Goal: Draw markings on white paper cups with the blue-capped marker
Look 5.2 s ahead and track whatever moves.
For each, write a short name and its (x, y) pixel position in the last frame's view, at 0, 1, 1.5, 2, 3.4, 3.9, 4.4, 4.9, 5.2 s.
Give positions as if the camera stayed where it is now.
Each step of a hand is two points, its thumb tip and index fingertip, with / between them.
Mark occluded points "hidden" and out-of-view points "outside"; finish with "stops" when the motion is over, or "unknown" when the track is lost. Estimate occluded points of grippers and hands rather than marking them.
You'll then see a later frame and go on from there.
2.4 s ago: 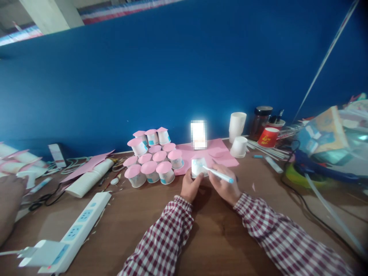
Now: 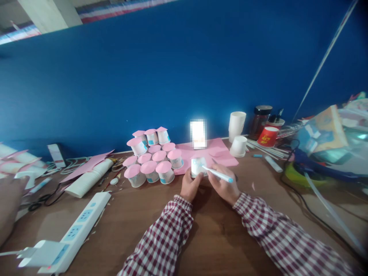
right hand: (210, 172)/(208, 170) (210, 172)/(208, 171) (209, 173)/(208, 171) (209, 172)/(208, 171) (213, 168)/(210, 161) (210, 170)/(209, 162) (210, 170)/(209, 162) (210, 171)/(210, 160) (209, 170)/(210, 159)

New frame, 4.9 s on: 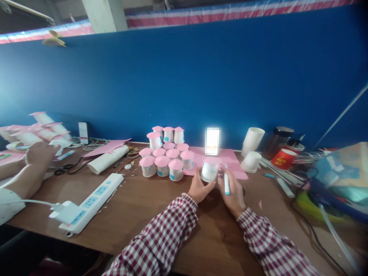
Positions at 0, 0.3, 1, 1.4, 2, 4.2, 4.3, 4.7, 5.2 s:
white paper cup with pink top: (210, 170) (211, 170) (212, 170) (211, 172) (179, 179) (154, 177) stops
left hand: (215, 182)/(205, 168) (215, 182)/(207, 168) (214, 179)/(208, 169) (214, 182)/(207, 170) (182, 191)/(175, 179) unknown

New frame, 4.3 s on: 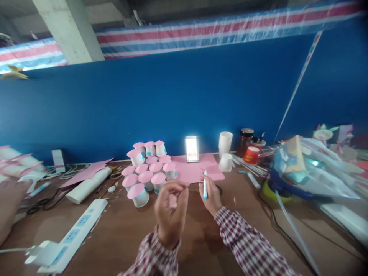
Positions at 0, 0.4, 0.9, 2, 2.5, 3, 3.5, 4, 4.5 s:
white marker with blue end: (205, 186) (206, 187) (203, 188) (201, 192) (200, 187) (175, 165) (163, 164) stops
left hand: (184, 191)/(182, 185) (191, 182)/(194, 184) (194, 184)/(200, 191) (190, 182)/(200, 188) (192, 184)/(195, 183) (194, 183)/(196, 185) (194, 190)/(195, 183) (196, 188)/(195, 184) (198, 190)/(195, 187)
right hand: (202, 184)/(201, 175) (202, 183)/(201, 175) (199, 187)/(197, 179) (198, 195)/(196, 183) (194, 189)/(194, 179) (170, 171)/(167, 160) (159, 173)/(156, 161) stops

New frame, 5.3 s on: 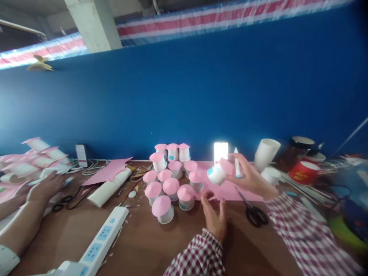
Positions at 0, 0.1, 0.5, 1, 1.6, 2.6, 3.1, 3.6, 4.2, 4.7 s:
white marker with blue end: (237, 164) (244, 169) (249, 195) (251, 207) (249, 202) stops
white paper cup with pink top: (219, 172) (225, 177) (226, 196) (227, 192) (232, 194) (234, 192) (233, 194) (232, 193) (227, 191) (226, 189)
white paper cup with pink top: (197, 181) (197, 181) (197, 181) (197, 181) (197, 181) (195, 174) stops
left hand: (223, 199)/(213, 192) (224, 201)/(210, 190) (232, 205)/(218, 191) (230, 204)/(221, 190) (224, 209)/(219, 196) (208, 188)/(204, 180) (207, 188)/(202, 182) (211, 186)/(207, 181) (221, 195)/(217, 188) (228, 196)/(222, 188)
right hand: (226, 175)/(228, 158) (233, 179)/(236, 162) (234, 205)/(240, 184) (237, 209)/(243, 192) (233, 208)/(243, 190) (234, 204)/(245, 189) (234, 206)/(244, 189) (232, 206)/(242, 190) (233, 207)/(241, 189) (235, 204)/(241, 189)

